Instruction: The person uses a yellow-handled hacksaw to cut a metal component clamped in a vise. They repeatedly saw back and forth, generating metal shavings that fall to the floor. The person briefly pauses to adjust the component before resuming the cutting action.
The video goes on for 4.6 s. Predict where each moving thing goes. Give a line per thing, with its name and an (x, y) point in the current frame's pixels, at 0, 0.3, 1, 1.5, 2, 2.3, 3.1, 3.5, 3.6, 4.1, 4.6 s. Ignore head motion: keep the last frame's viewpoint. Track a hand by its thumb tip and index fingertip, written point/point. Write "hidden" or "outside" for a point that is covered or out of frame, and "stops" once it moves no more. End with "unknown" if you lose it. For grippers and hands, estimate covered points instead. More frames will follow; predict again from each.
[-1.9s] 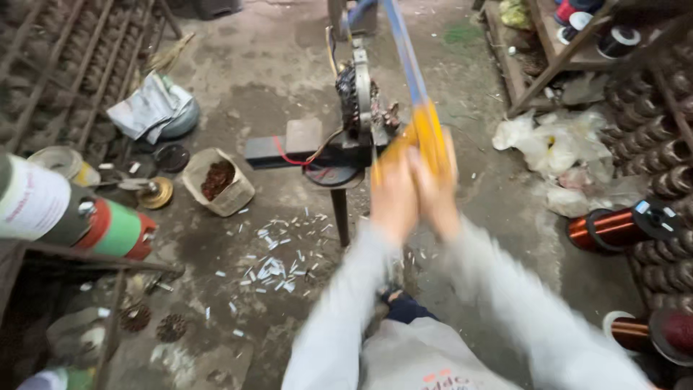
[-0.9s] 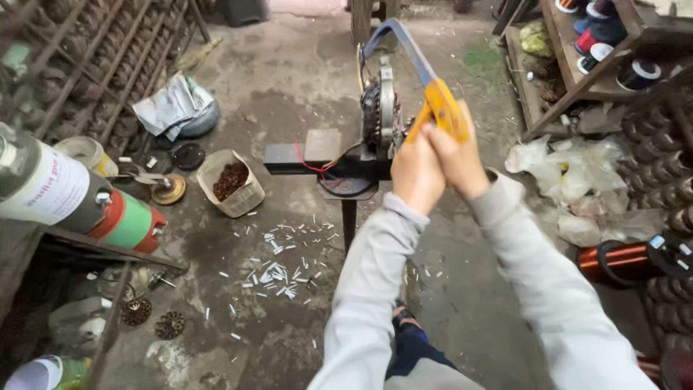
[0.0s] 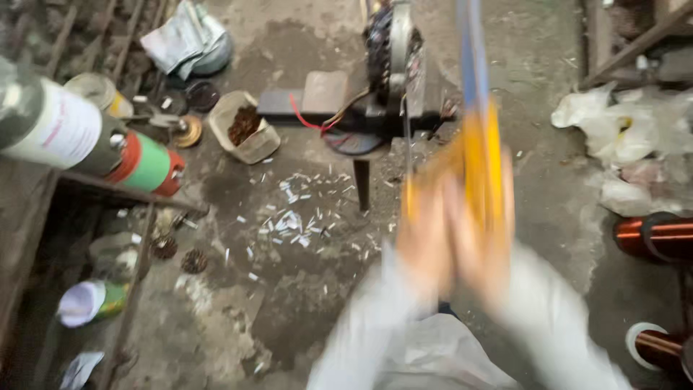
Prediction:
yellow-handled hacksaw with blue frame: (478, 103) (461, 22) outside (471, 53) (478, 113) (478, 44) (495, 129) (479, 75) (465, 97) (476, 166) (489, 36)
left hand: (446, 166)/(465, 162) (442, 135)/(457, 119) (447, 103)/(455, 92) (462, 157)/(463, 149) (462, 198)/(461, 180) (465, 147)/(464, 128) (477, 246)/(470, 236) (452, 204)/(449, 194) (447, 216)/(445, 204) (457, 267)/(454, 252) (471, 161)/(466, 155)
right hand: (445, 154)/(477, 113) (444, 138)/(477, 93) (439, 86)/(454, 56) (459, 159)/(485, 117) (461, 205)/(490, 157) (463, 137)/(482, 97) (469, 238)/(482, 204) (445, 195)/(463, 167) (433, 211)/(454, 183) (440, 267)/(463, 233) (471, 145)/(447, 143)

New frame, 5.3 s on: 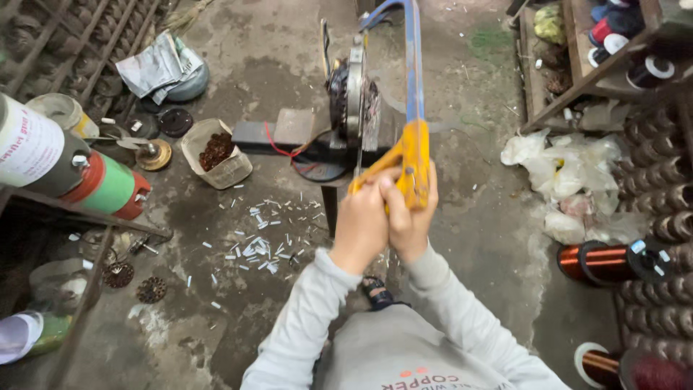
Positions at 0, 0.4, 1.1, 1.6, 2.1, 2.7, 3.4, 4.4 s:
yellow-handled hacksaw with blue frame: (416, 106) (423, 208) (399, 177) (406, 125) (412, 170) (411, 150) (417, 103) (416, 153)
left hand: (395, 204)/(401, 188) (405, 292)/(410, 274) (407, 270)/(397, 243) (414, 221)/(401, 186) (425, 273)/(398, 229) (397, 237)/(394, 214) (420, 219)/(402, 188) (402, 241)/(403, 215)
right hand: (392, 198)/(406, 172) (393, 287)/(403, 262) (371, 275)/(398, 222) (413, 252)/(414, 187) (406, 290)/(387, 221) (402, 241)/(394, 197) (414, 215)/(412, 161) (409, 248)/(402, 195)

